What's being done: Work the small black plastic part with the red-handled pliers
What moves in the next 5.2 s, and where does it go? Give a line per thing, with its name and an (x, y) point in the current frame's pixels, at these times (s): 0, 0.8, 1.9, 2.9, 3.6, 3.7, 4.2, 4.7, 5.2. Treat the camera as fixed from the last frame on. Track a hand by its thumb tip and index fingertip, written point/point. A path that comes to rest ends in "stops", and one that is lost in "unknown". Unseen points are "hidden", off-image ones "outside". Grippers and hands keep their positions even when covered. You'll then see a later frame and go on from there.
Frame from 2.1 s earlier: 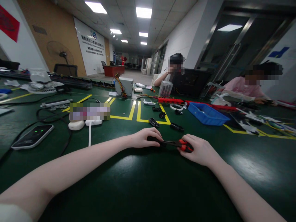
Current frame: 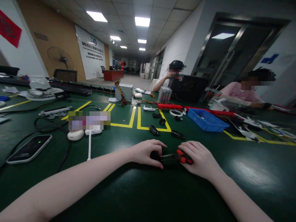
red-handled pliers: (178, 157) (178, 154) (180, 156) (185, 153) (184, 155) (183, 155) (183, 156) (183, 156) (181, 158)
small black plastic part: (156, 156) (157, 155) (159, 157) (167, 152) (169, 154) (168, 154) (168, 156) (168, 155) (167, 153)
left hand: (162, 170)/(160, 159) (163, 168)/(166, 157) (166, 166)/(171, 152) (177, 161)/(174, 150) (178, 164)/(172, 155) (177, 164)/(172, 156) (177, 166)/(173, 157) (176, 164)/(178, 154) (177, 153)/(172, 158)
right hand: (183, 157)/(178, 148) (176, 158)/(181, 150) (181, 154)/(183, 154) (191, 147)/(190, 152) (182, 161)/(188, 153) (183, 159)/(187, 153) stops

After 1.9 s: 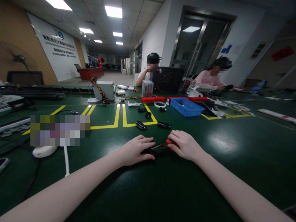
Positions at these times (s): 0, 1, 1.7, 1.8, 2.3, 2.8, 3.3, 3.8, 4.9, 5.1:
red-handled pliers: (167, 145) (172, 141) (171, 143) (170, 143) (170, 144) (170, 144) (169, 146) (170, 145) (172, 143) (172, 143)
small black plastic part: (148, 151) (155, 144) (157, 146) (156, 146) (157, 147) (156, 147) (155, 145) (157, 149) (156, 142) (157, 144)
left hand: (155, 159)/(158, 144) (165, 151)/(161, 141) (166, 153)/(160, 146) (166, 154)/(160, 146) (166, 155)/(161, 148) (164, 154)/(165, 144) (164, 143)/(160, 149) (165, 158)/(165, 148) (165, 150)/(160, 130) (164, 151)/(161, 133)
right hand: (167, 143)/(170, 142) (176, 135)/(176, 139) (170, 149)/(174, 140) (171, 147)/(174, 141) (173, 147)/(174, 142) (173, 147)/(174, 142) (172, 148)/(174, 143) (173, 148)/(175, 143) (175, 145)/(177, 140) (175, 145)/(177, 140)

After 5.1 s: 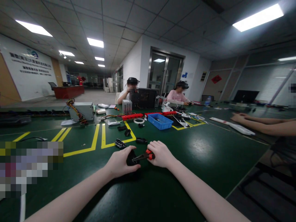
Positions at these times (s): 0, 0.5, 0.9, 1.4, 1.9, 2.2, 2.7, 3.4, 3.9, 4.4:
small black plastic part: (132, 158) (132, 161) (132, 161) (132, 159) (131, 160) (131, 161) (133, 164) stops
left hand: (138, 164)/(136, 148) (139, 167)/(137, 150) (139, 167)/(137, 151) (139, 165)/(137, 147) (138, 165)/(137, 150) (139, 167)/(137, 153) (140, 171)/(139, 156) (141, 173)/(135, 163) (140, 170)/(132, 163) (139, 172)/(139, 156)

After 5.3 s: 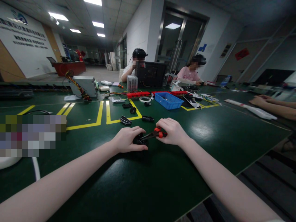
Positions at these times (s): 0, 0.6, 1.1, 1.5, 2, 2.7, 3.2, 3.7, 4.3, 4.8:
left hand: (147, 147)/(146, 135) (147, 146)/(146, 135) (148, 145)/(146, 130) (148, 146)/(145, 128) (148, 144)/(145, 134) (148, 142)/(145, 131) (149, 142)/(142, 136) stops

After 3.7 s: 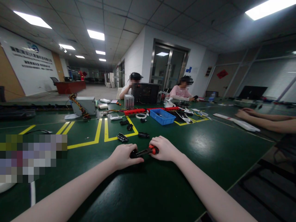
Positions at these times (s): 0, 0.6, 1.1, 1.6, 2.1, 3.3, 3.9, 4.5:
red-handled pliers: (149, 150) (149, 149) (149, 149) (149, 150) (149, 150) (148, 151) (147, 146) (141, 150)
right hand: (151, 153)/(152, 149) (154, 151)/(153, 148) (154, 151)/(153, 148) (153, 151)/(153, 149) (154, 151)/(153, 148) (152, 151)/(151, 147) (150, 147)/(150, 143) (142, 153)/(144, 148)

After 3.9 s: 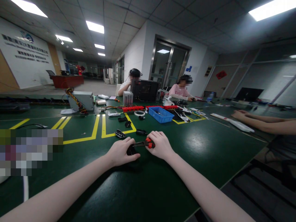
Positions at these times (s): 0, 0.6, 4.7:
red-handled pliers: (145, 143) (139, 147) (146, 145)
left hand: (139, 154)/(135, 147) (138, 153)/(134, 149) (134, 129)/(138, 123)
right hand: (147, 144)/(148, 141) (140, 150)/(142, 145) (144, 151)/(149, 143)

